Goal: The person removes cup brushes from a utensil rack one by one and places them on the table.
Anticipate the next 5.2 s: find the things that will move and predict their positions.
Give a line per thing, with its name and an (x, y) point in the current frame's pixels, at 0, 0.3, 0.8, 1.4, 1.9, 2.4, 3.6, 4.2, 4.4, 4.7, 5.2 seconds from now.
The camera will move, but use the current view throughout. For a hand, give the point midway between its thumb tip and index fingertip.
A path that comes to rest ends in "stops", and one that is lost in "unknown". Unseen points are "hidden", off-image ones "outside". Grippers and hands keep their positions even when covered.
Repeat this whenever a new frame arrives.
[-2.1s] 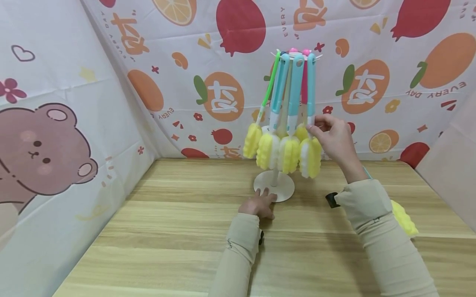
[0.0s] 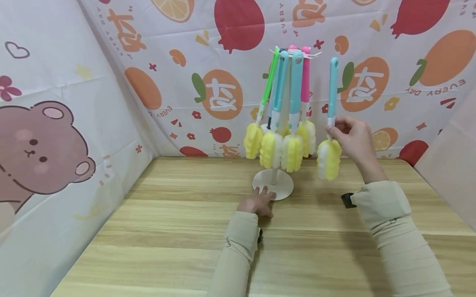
blue-handled sponge cup brush: (331, 121) (333, 122) (337, 125) (342, 129) (345, 136) (347, 139) (348, 152) (350, 156) (350, 159) (351, 163) (353, 168)
right hand: (317, 124) (319, 125) (323, 128) (330, 132) (333, 138) (333, 141) (337, 157) (338, 161) (339, 163) (340, 167) (342, 172)

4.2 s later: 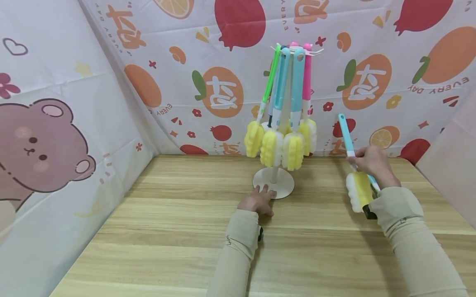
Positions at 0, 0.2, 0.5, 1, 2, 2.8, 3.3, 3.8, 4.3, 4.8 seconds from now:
blue-handled sponge cup brush: (351, 155) (352, 158) (353, 162) (354, 167) (355, 178) (348, 186) (344, 184) stops
right hand: (339, 160) (340, 162) (341, 166) (343, 171) (347, 183) (346, 188) (345, 182) (342, 174) (340, 165) (338, 156)

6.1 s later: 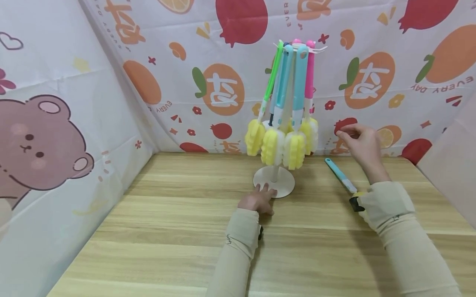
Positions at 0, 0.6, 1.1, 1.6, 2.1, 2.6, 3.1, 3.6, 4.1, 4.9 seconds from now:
pink-handled sponge cup brush: (309, 101) (309, 101) (309, 101) (309, 101) (309, 101) (309, 103) (308, 103) (310, 103) (316, 100) (324, 103)
right hand: (328, 130) (317, 122) (309, 117) (306, 111) (302, 109) (295, 106) (293, 108) (294, 112) (300, 108) (310, 110)

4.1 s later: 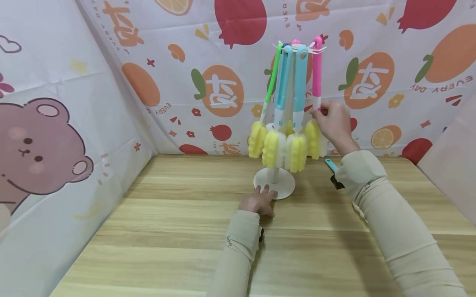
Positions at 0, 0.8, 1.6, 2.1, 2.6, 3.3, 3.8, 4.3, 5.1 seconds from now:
pink-handled sponge cup brush: (316, 101) (323, 104) (332, 111) (332, 116) (338, 119) (350, 123) (353, 125) (356, 130) (365, 135)
right hand: (300, 108) (310, 111) (319, 119) (320, 124) (326, 127) (339, 131) (341, 133) (346, 139) (356, 142)

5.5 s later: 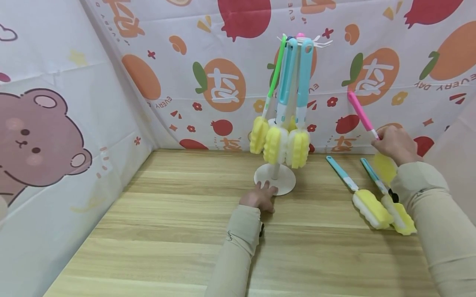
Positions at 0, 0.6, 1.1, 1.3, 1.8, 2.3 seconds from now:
pink-handled sponge cup brush: (373, 134) (379, 141) (384, 144) (386, 145) (392, 151) (394, 156)
right hand: (363, 141) (370, 149) (378, 154) (380, 156) (386, 161) (389, 166)

